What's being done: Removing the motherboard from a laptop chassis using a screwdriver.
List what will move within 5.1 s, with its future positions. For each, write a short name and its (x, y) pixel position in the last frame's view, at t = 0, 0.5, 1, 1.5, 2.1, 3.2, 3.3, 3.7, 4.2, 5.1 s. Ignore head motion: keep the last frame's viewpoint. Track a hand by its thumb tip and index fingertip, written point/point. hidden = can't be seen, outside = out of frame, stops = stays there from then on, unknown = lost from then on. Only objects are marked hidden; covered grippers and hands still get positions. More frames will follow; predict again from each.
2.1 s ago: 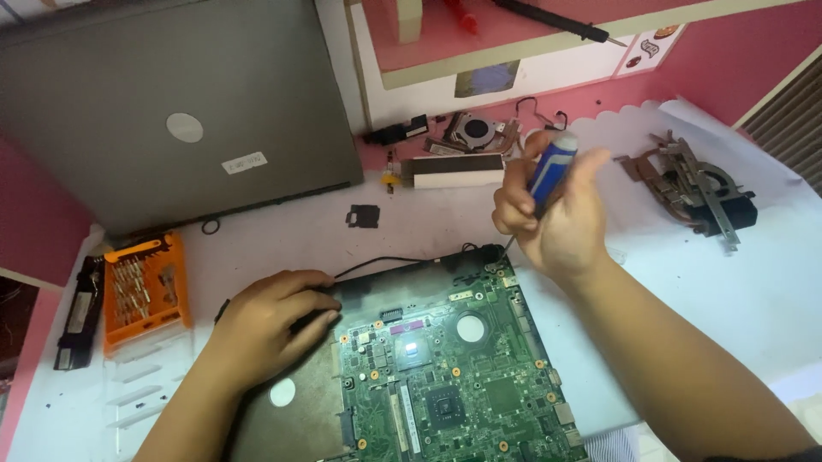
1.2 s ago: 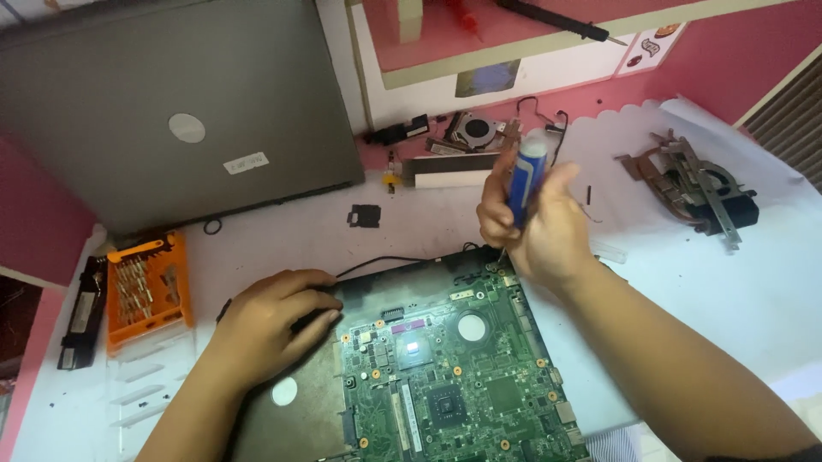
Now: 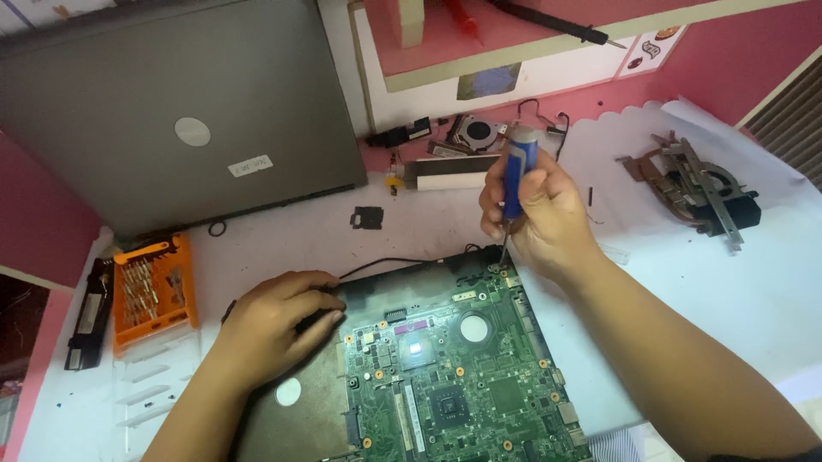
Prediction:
blue and grey screwdriver: (516, 187) (514, 188) (524, 181) (532, 180) (532, 179) (522, 181) (521, 178) (525, 180) (546, 178) (510, 254)
right hand: (536, 173)/(499, 175) (540, 172)/(497, 171) (538, 173)/(512, 156) (552, 162)/(521, 161) (547, 162)/(524, 158) (520, 184)/(513, 136) (528, 168)/(516, 140) (522, 176)/(525, 156) (526, 166)/(526, 139) (519, 273)/(527, 268)

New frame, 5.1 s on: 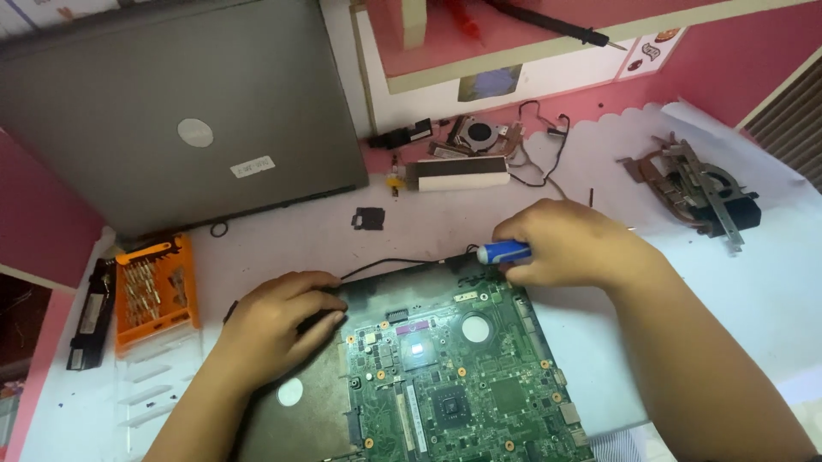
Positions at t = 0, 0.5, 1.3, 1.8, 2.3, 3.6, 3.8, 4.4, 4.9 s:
blue and grey screwdriver: (511, 252) (503, 260) (452, 338) (459, 370) (505, 306) (564, 196) (564, 193) (565, 191) (524, 179)
left hand: (339, 316)/(342, 308) (340, 316)/(343, 308) (385, 357)/(400, 326) (420, 348)/(429, 344) (199, 359)/(198, 351) (354, 335)/(363, 302) stops
right hand: (520, 270)/(528, 265) (518, 276)/(526, 265) (432, 341)/(429, 320) (443, 369)/(435, 348) (471, 325)/(469, 275) (560, 204)/(582, 156) (561, 201)/(585, 152) (556, 186)/(585, 152) (517, 165)/(522, 136)

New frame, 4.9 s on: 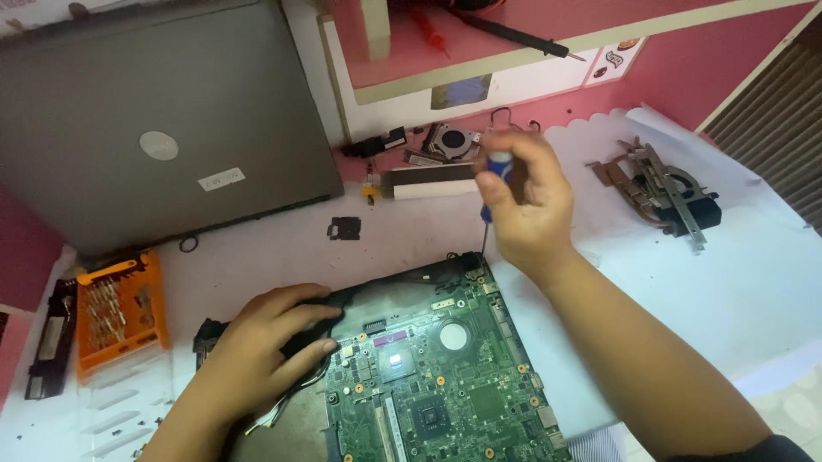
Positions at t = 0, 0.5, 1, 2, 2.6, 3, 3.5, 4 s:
blue and grey screwdriver: (495, 187) (506, 181) (512, 175) (515, 176) (499, 175) (507, 171) (515, 170) (494, 203)
right hand: (487, 174)/(491, 145) (541, 140)/(509, 143) (554, 142)/(493, 149) (564, 147)/(502, 152) (529, 160)/(483, 169) (543, 156)/(479, 154) (499, 180)/(491, 159) (477, 173)/(494, 190)

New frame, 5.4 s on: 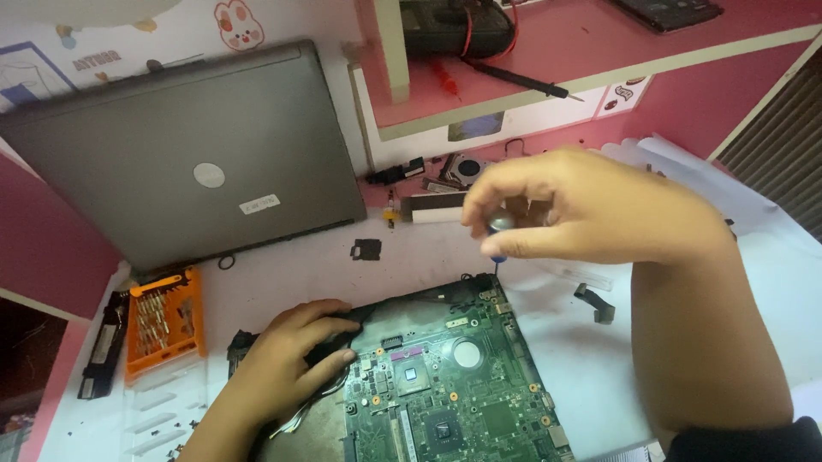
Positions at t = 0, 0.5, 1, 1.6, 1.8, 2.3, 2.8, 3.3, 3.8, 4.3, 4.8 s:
blue and grey screwdriver: (500, 235) (506, 233) (515, 247) (516, 224) (507, 225) (510, 225) (521, 225) (516, 232) (513, 226) (507, 238) (511, 225)
right hand: (486, 254)/(470, 240) (500, 237)/(494, 223) (495, 250)/(492, 261) (507, 207)/(517, 210) (532, 226)/(488, 229) (503, 238)/(501, 232) (498, 176)/(532, 187) (538, 233)/(502, 243) (502, 196)/(518, 193) (503, 201)/(451, 179) (499, 198)/(513, 207)

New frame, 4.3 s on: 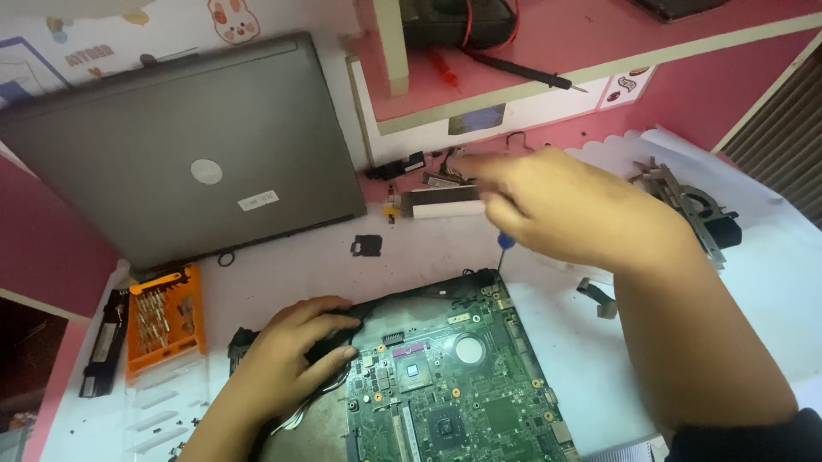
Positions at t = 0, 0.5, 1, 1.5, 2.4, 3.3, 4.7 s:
blue and grey screwdriver: (507, 234) (511, 219) (499, 231) (504, 224) (511, 237) (508, 198) (484, 286)
left hand: (352, 350)/(358, 324) (352, 349)/(359, 325) (351, 350)/(358, 326) (351, 351)/(358, 326) (351, 350)/(358, 326) (349, 349)/(356, 325) (343, 350)/(342, 326)
right hand: (503, 195)/(450, 173) (499, 193)/(513, 202) (476, 184)/(497, 213) (487, 183)/(503, 199) (491, 183)/(515, 201) (478, 173)/(490, 194) (444, 306)/(430, 308)

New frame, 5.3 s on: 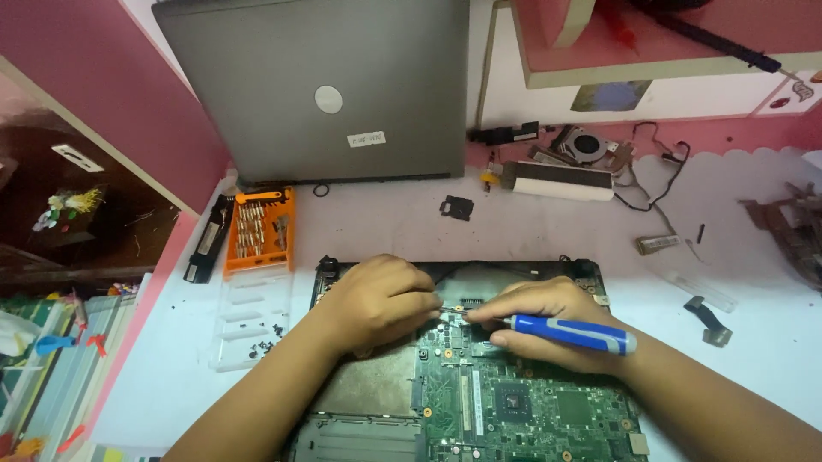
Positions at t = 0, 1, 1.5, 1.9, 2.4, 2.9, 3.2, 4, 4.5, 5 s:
blue and grey screwdriver: (555, 330) (620, 254) (656, 245) stops
left hand: (437, 310)/(435, 302) (274, 344)/(272, 328) (415, 390)/(409, 325) (412, 384)/(411, 323) stops
right hand: (494, 335)/(468, 315) (646, 234)/(611, 215) (539, 339)/(521, 291) (510, 347)/(505, 304) (578, 301)/(561, 290) (627, 318)/(595, 290) (621, 310)/(617, 303) (618, 309)/(617, 305) (617, 275)/(621, 278) (602, 276)/(622, 289)

